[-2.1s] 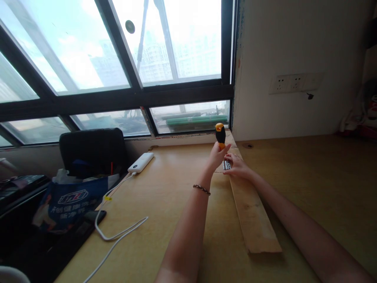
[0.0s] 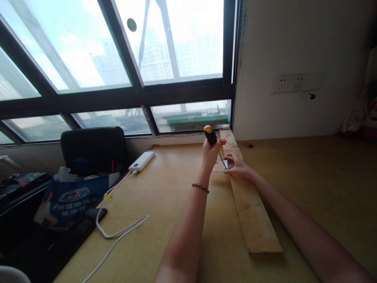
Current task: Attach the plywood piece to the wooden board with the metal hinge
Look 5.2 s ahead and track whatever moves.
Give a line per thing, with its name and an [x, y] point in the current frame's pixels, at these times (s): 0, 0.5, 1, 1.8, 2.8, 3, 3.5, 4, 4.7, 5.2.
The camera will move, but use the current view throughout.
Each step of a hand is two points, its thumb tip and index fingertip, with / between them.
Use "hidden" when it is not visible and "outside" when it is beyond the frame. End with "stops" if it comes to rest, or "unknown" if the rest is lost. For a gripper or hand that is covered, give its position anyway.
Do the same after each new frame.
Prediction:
black and yellow screwdriver: [215, 143] [217, 144] [208, 140] [213, 143] [215, 144] [216, 144] [216, 144] [217, 144] [224, 145] [226, 146]
left hand: [222, 139]/[218, 138] [221, 144]/[221, 139] [212, 136]/[211, 132] [219, 136]/[214, 137] [221, 137]/[216, 138] [223, 138]/[218, 139] [223, 139]/[218, 139] [224, 139]/[219, 139] [234, 142]/[226, 143] [237, 149]/[226, 141]
right hand: [225, 172]/[225, 159] [225, 172]/[225, 158] [225, 173]/[225, 156] [241, 170]/[239, 167] [243, 174]/[235, 175] stops

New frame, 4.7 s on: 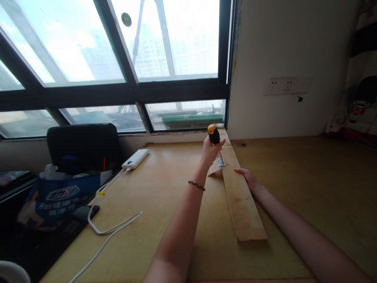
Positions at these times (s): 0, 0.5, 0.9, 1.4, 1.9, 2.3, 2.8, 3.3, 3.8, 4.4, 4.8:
black and yellow screwdriver: [217, 142] [219, 144] [217, 142] [216, 142] [222, 142] [220, 142] [208, 139] [214, 142] [216, 142] [221, 145] [225, 143]
left hand: [226, 140]/[219, 140] [229, 147]/[219, 139] [224, 143]/[219, 138] [226, 141]/[219, 140] [227, 145]/[223, 135] [225, 144]/[223, 137] [215, 135]/[208, 132] [222, 140]/[216, 136] [223, 140]/[217, 136] [233, 143]/[224, 140] [229, 146]/[226, 138]

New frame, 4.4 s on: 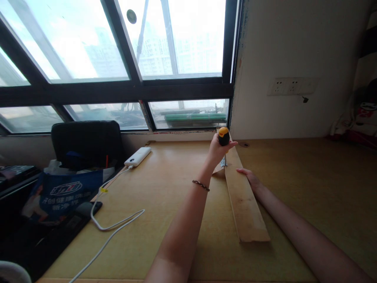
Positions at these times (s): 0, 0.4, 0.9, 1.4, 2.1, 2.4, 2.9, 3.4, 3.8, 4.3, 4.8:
black and yellow screwdriver: [224, 145] [229, 142] [226, 141] [226, 140] [220, 137] stops
left hand: [237, 143]/[228, 140] [233, 145]/[230, 138] [236, 144]/[228, 140] [232, 141]/[228, 133] [223, 137]/[220, 130] stops

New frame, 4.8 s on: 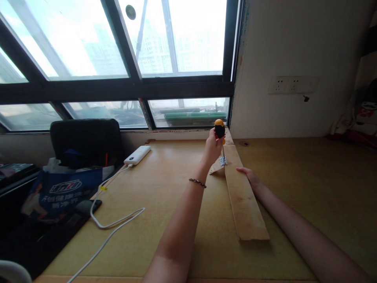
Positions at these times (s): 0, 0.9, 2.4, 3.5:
black and yellow screwdriver: [221, 137] [217, 139] [198, 135] [298, 177]
left hand: [224, 138]/[222, 130] [225, 139]/[216, 135] [205, 126]/[203, 129] [229, 200]/[231, 187]
right hand: [237, 170]/[230, 172] [236, 170]/[230, 172] [237, 170]/[230, 171] [293, 190]/[299, 186]

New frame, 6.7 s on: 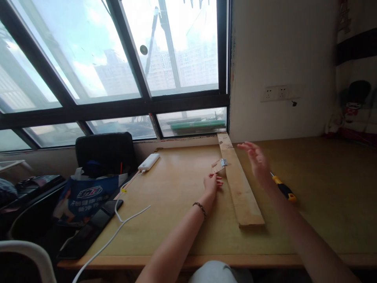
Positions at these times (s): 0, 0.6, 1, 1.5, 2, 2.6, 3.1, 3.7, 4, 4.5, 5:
small plywood piece: [217, 167] [216, 166] [215, 163] [215, 162] [215, 164] [214, 164] [214, 163] [226, 158] [231, 159] stops
left hand: [217, 175]/[218, 176] [216, 171]/[216, 169] [217, 170]/[213, 168] [219, 171]/[215, 166] [216, 166]/[214, 169] [216, 167]/[214, 169] [217, 165]/[215, 167] [228, 171]/[224, 163] [235, 176]/[233, 166] [235, 176]/[233, 167] [228, 174]/[226, 170]
right hand: [245, 156]/[243, 149] [233, 174]/[229, 165] [234, 173]/[229, 165] [233, 173]/[229, 163] [233, 173]/[228, 165] [231, 171]/[225, 161] [237, 168]/[232, 158] [243, 171]/[240, 158] [243, 171]/[238, 162] [239, 171]/[237, 163] [242, 168]/[241, 164]

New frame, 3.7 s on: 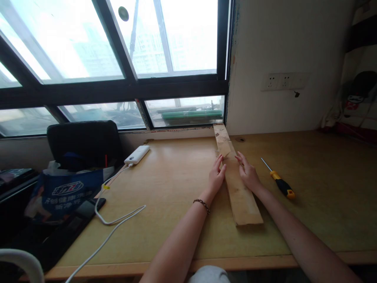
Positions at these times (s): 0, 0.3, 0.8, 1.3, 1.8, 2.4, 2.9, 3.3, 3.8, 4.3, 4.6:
small plywood piece: [223, 152] [229, 153] [229, 155] [230, 155] [230, 155] [230, 155] [226, 151] [220, 154] [211, 154] [212, 159] [211, 156]
left hand: [225, 166]/[221, 158] [233, 172]/[231, 160] [233, 172]/[231, 162] [225, 169]/[223, 164] [226, 169]/[227, 166] [226, 170]/[224, 159] [231, 172]/[228, 159] [231, 170]/[225, 156] [222, 165]/[218, 159] [211, 164]/[215, 165] [212, 164]/[213, 159]
right hand: [241, 166]/[239, 153] [241, 166]/[236, 156] [236, 166]/[235, 157] [240, 163]/[239, 158] [238, 166]/[235, 164] [242, 163]/[240, 157] [238, 166]/[237, 150] [232, 171]/[228, 157] [239, 166]/[241, 158] [239, 167]/[237, 164] [239, 168]/[237, 164]

